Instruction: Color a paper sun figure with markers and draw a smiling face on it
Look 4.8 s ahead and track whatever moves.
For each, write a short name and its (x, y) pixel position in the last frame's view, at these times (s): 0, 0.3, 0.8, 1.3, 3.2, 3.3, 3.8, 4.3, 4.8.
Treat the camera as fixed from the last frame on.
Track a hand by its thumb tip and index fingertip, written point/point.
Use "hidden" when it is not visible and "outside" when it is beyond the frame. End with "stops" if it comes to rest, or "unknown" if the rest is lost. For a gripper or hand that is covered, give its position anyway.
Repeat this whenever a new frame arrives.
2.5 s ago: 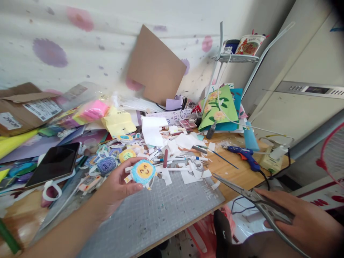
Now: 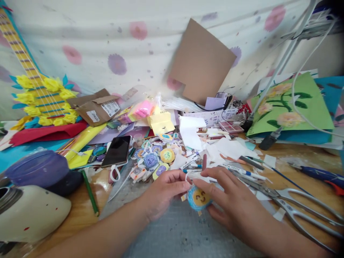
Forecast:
blue and yellow smiling paper sun: (199, 197) (195, 202) (194, 199) (191, 207) (186, 197) (186, 199) (190, 204) (195, 214) (190, 204)
left hand: (193, 183)/(190, 186) (191, 181)/(184, 183) (190, 180)/(182, 182) (191, 183)/(184, 185) (185, 175)/(179, 177) (186, 177)/(180, 179) (190, 182)/(184, 184) (196, 191)/(189, 184) (190, 180)/(182, 178)
right hand: (217, 198)/(194, 182) (212, 206)/(191, 180) (205, 209)/(196, 184) (204, 190)/(198, 183) unknown

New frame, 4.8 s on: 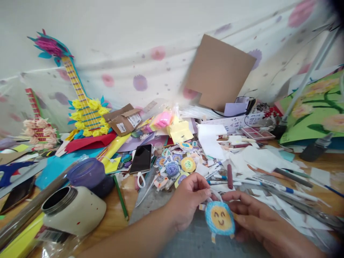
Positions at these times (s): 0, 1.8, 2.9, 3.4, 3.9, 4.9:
blue and yellow smiling paper sun: (220, 219) hidden (233, 203) (234, 199) (236, 204) (233, 204)
left hand: (218, 192)/(208, 189) (207, 191)/(205, 187) (229, 227)/(220, 189) (225, 214)/(218, 186) (222, 196)/(215, 193) (219, 197)/(215, 192)

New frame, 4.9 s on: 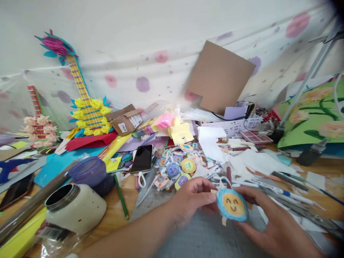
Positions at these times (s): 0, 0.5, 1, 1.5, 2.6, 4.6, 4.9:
blue and yellow smiling paper sun: (232, 205) (224, 244) stops
left hand: (219, 198)/(215, 193) (208, 183)/(204, 192) (207, 182)/(202, 193) (206, 180)/(203, 192) (206, 179)/(203, 190) (205, 180)/(202, 189) (217, 216)/(216, 212)
right hand: (242, 215)/(234, 193) (239, 247)/(223, 229) (244, 223)/(238, 235) (264, 216)/(260, 222) (315, 177)/(296, 205) (328, 183)/(275, 169) (258, 249)/(247, 239)

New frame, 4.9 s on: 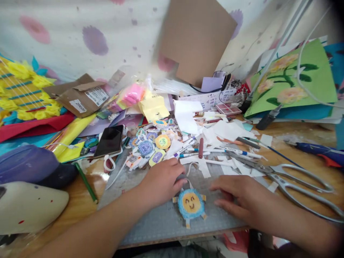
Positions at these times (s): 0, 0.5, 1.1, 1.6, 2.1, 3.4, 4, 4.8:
blue and yellow smiling paper sun: (191, 204) (190, 197) (188, 174) (188, 191) (190, 193) (239, 247) (201, 221) (204, 204)
large silver scissors: (270, 172) (270, 172) (270, 172) (270, 172) (270, 172) (270, 172) (274, 170) (293, 182)
left hand: (186, 183)/(185, 180) (190, 175)/(185, 178) (183, 166)/(177, 170) (174, 171)/(170, 173) (177, 171)/(174, 173) outside/(203, 208) (203, 247)/(195, 200) (204, 227)/(195, 184)
right hand: (216, 200)/(209, 195) (221, 202)/(212, 198) (208, 191)/(210, 155) (204, 210)/(190, 165) (202, 193)/(188, 176) (245, 248)/(239, 211) (280, 191)/(259, 176) (324, 211)/(311, 179)

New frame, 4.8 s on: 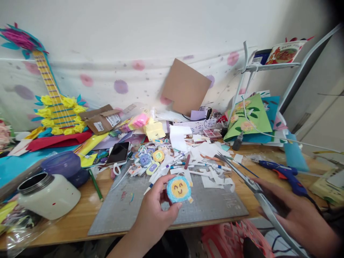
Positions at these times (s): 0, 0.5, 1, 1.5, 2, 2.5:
large silver scissors: (258, 192) (230, 221) (228, 224) (226, 225) (230, 223) (225, 224)
left hand: (178, 203)/(176, 178) (175, 203)/(172, 178) (174, 202)/(171, 178) stops
right hand: (263, 204)/(253, 181) (252, 231)/(227, 203) (248, 232)/(224, 206) (246, 235)/(221, 206) (242, 234)/(225, 207) (244, 239)/(220, 209)

